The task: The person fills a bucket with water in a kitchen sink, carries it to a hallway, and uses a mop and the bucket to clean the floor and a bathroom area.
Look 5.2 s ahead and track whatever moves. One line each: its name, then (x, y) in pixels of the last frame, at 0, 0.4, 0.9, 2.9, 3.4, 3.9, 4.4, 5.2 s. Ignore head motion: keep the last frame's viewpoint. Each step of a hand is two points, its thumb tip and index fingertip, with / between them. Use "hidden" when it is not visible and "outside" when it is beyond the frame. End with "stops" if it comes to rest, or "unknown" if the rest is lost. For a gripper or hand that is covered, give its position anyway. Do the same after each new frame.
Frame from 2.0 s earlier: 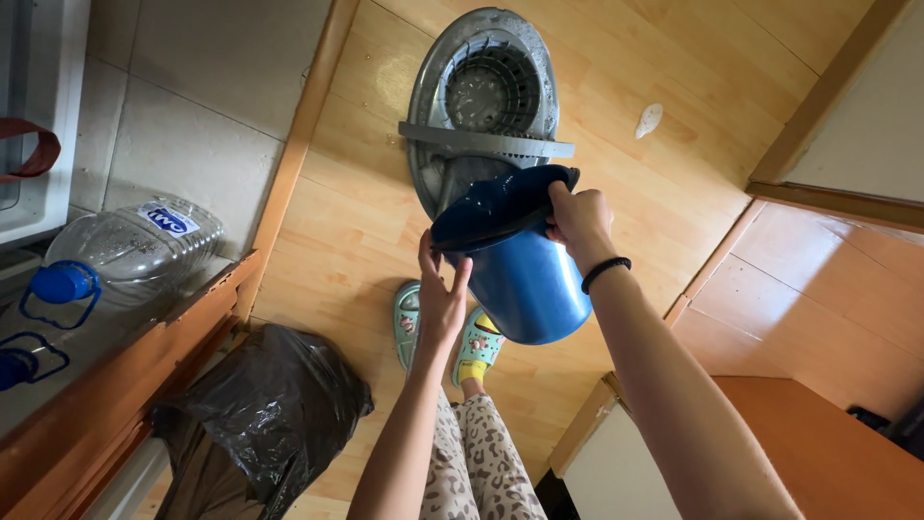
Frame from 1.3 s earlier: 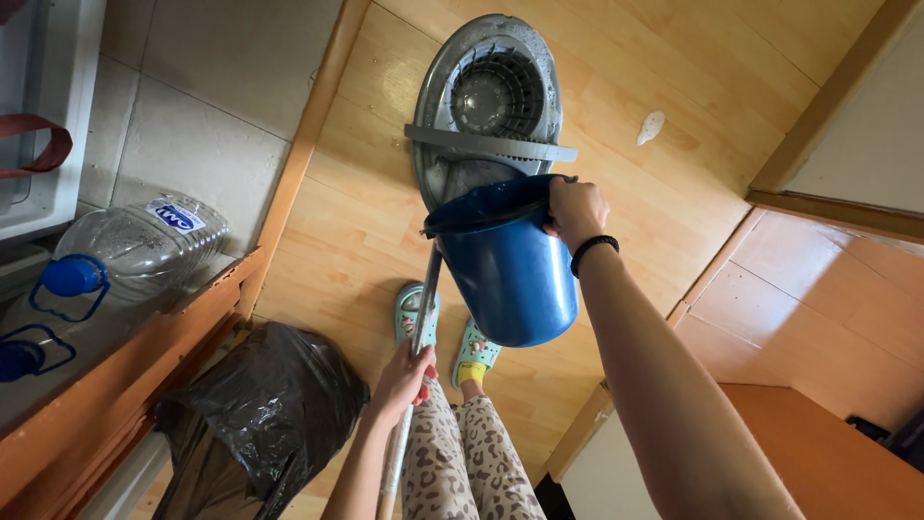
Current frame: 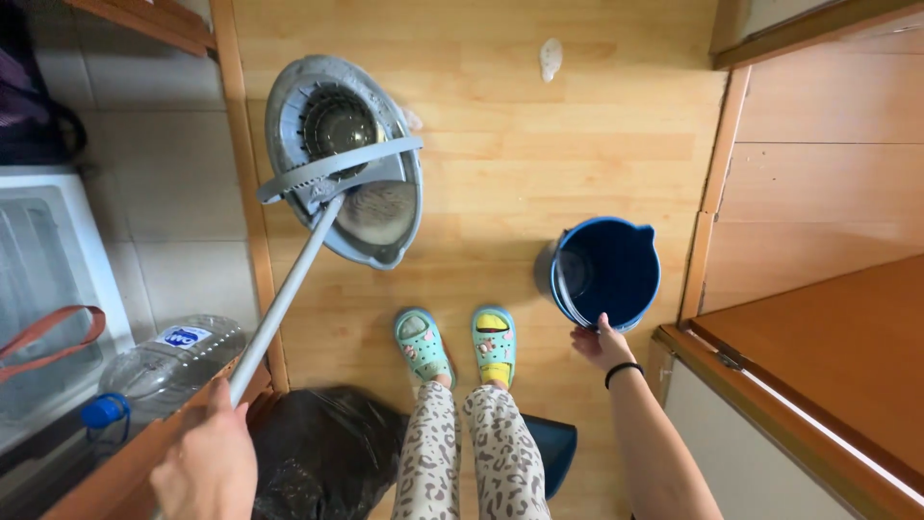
blue plastic bucket: (599, 274) (578, 309) stops
mop with wooden handle: (277, 308) (194, 384) outside hidden hidden hidden hidden hidden
left hand: (242, 405)/(222, 381) (236, 338)/(243, 338) (312, 317)/(281, 276) unknown
right hand: (601, 311)/(586, 321) (542, 303)/(543, 297) unknown

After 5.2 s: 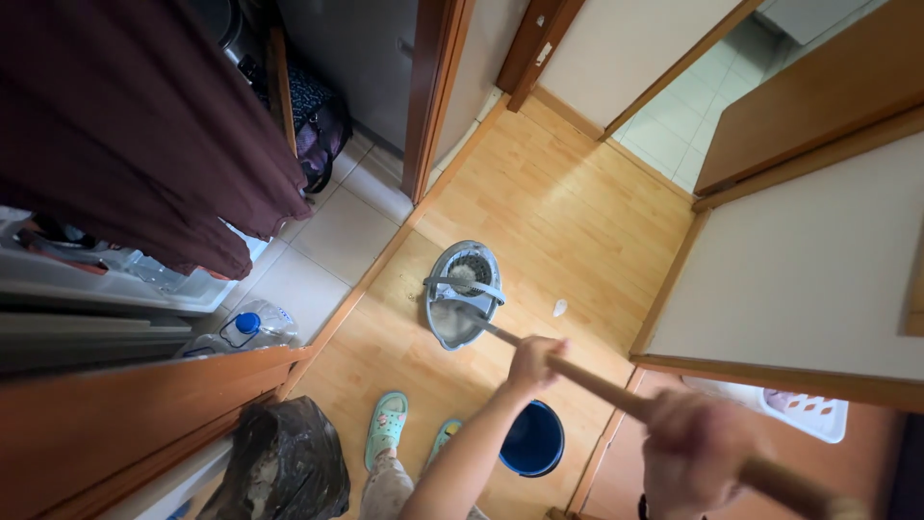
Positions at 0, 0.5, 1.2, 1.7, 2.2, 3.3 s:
mop with wooden handle: (595, 384) (605, 372) (622, 350) (640, 325) (651, 350) (637, 327)
left hand: (571, 343)/(553, 365) (580, 336)/(562, 351) (619, 347)/(607, 335) (643, 316)/(614, 319) (665, 336)/(637, 344) (631, 298)/(613, 301)
right hand: (724, 414)/(702, 448) (706, 386)/(705, 431) (741, 353)/(741, 397) (791, 280)/(759, 334) (902, 344)/(835, 373) (724, 317)/(709, 336)

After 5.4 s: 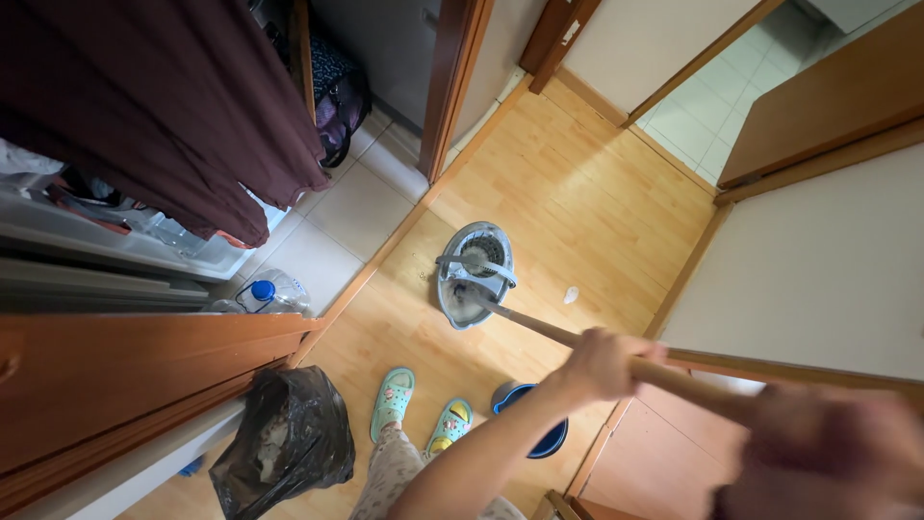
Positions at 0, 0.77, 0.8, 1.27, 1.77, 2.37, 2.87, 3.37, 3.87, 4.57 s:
mop with wooden handle: (650, 373) (668, 385) (658, 378) (662, 377) (751, 331) (599, 294) (443, 226) (446, 296) (416, 230) (646, 326)
grey mop bucket handle: (476, 263) (476, 263) (476, 263) (476, 263) (476, 263) (476, 263) (476, 263) (478, 237) (487, 228) (487, 228)
left hand: (666, 357)/(639, 379) (665, 396)/(659, 400) (653, 384)/(647, 389) (660, 361)/(650, 365) (776, 402)/(717, 370) (575, 292)/(564, 301) (499, 238)/(488, 259) (417, 285)/(407, 291) (471, 230)/(465, 253) (595, 315)/(572, 320)
right hand: (836, 472)/(800, 514) (808, 415)/(781, 454) (801, 414)/(776, 452) (853, 409)/(822, 435) unknown

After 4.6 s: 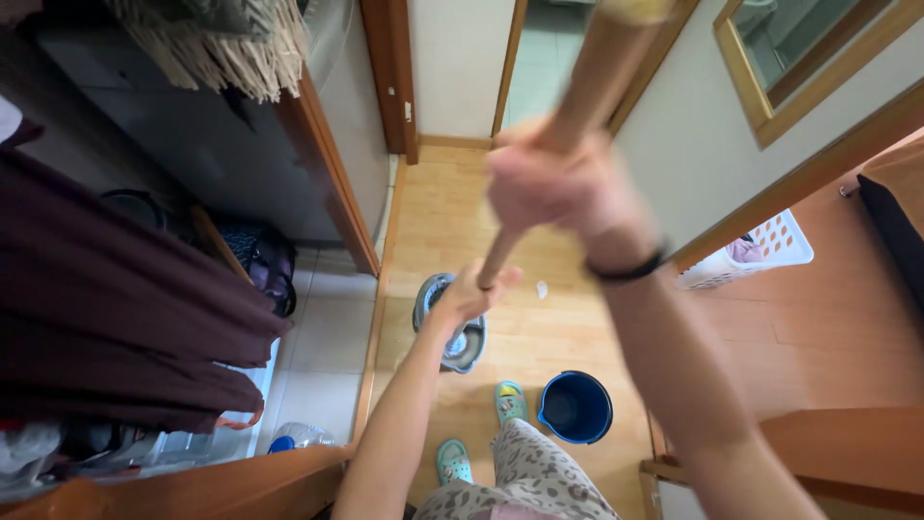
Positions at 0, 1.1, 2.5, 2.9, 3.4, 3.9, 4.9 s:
mop with wooden handle: (507, 243) (493, 246) (537, 196) (505, 213) (483, 241) (535, 177) (520, 213)
left hand: (511, 270)/(502, 286) (500, 269)/(496, 280) (530, 249)/(507, 263) (495, 244)/(496, 254) (483, 259)/(482, 266) (535, 240)/(511, 247) (524, 242)/(514, 243)
right hand: (501, 154)/(545, 190) (497, 115)/(518, 174) (614, 10)/(624, 68) (514, 80)/(526, 124) (482, 136)/(486, 185) outside/(618, 29) (536, 66)/(540, 129)

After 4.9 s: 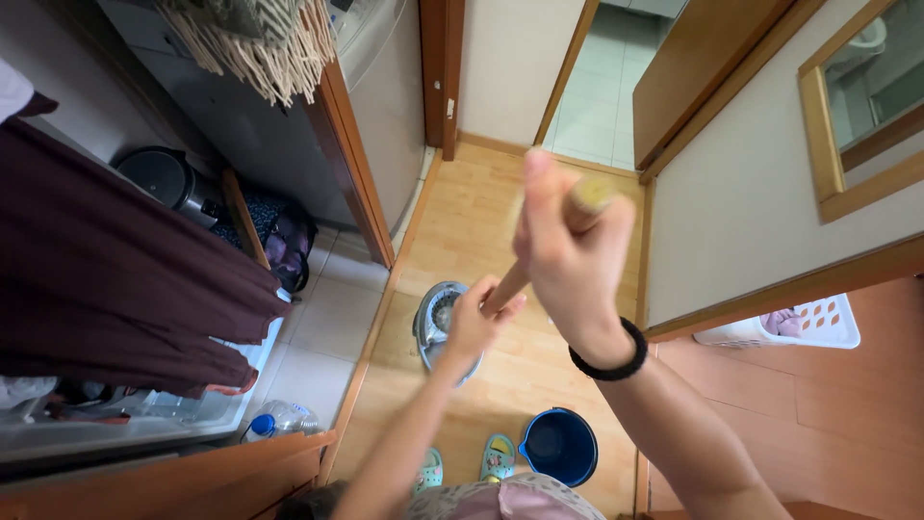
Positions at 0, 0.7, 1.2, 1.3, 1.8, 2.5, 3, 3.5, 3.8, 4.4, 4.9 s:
mop with wooden handle: (510, 287) (471, 273) (485, 280) (500, 267) (503, 288) (529, 298) (539, 269) (497, 305) (578, 278) (489, 304) (503, 278)
left hand: (520, 301)/(511, 297) (482, 286)/(479, 296) (502, 294)/(484, 308) (520, 299)/(485, 308) (517, 312)/(503, 321) (530, 319)/(530, 318) (543, 301)/(547, 308) (506, 312)/(506, 321) (556, 289)/(556, 280) (503, 292)/(508, 298) (504, 285)/(493, 307)
right hand: (529, 167)/(524, 234) (457, 190)/(472, 239) (468, 226)/(510, 253) (512, 178)/(561, 220) (527, 199)/(536, 258) (601, 222)/(620, 259) (655, 131)/(616, 211) (528, 253)/(548, 286) (736, 138)/(723, 221) (509, 242)/(514, 274) (552, 248)/(512, 209)

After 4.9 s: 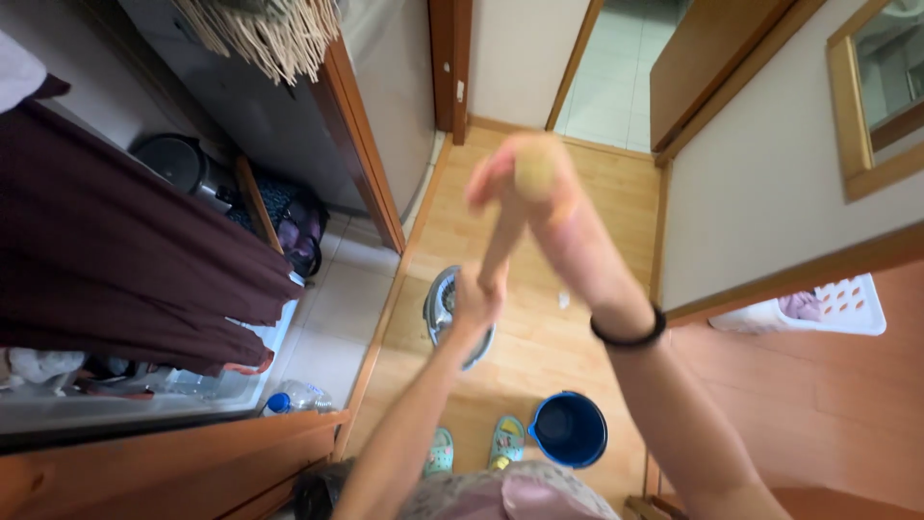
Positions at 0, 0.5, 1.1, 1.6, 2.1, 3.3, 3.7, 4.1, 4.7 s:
mop with wooden handle: (500, 248) (533, 180) (515, 198) (499, 159) (500, 162) (498, 157) (518, 158) (502, 166) (502, 164)
left hand: (504, 260)/(494, 283) (573, 164)/(551, 206) (419, 191)/(417, 173) (390, 194)/(398, 188) (410, 209)/(415, 198) (506, 175)/(496, 192) (534, 205)/(502, 227) (507, 181)/(499, 204) (512, 192)/(496, 220)
right hand: (536, 206)/(500, 170) (467, 270)/(470, 235) (519, 91)/(521, 125) outside/(541, 13) (503, 23)/(507, 79) (488, 46)/(496, 105) (526, 19)/(575, 82) (511, 22)/(525, 87) outside/(518, 74)

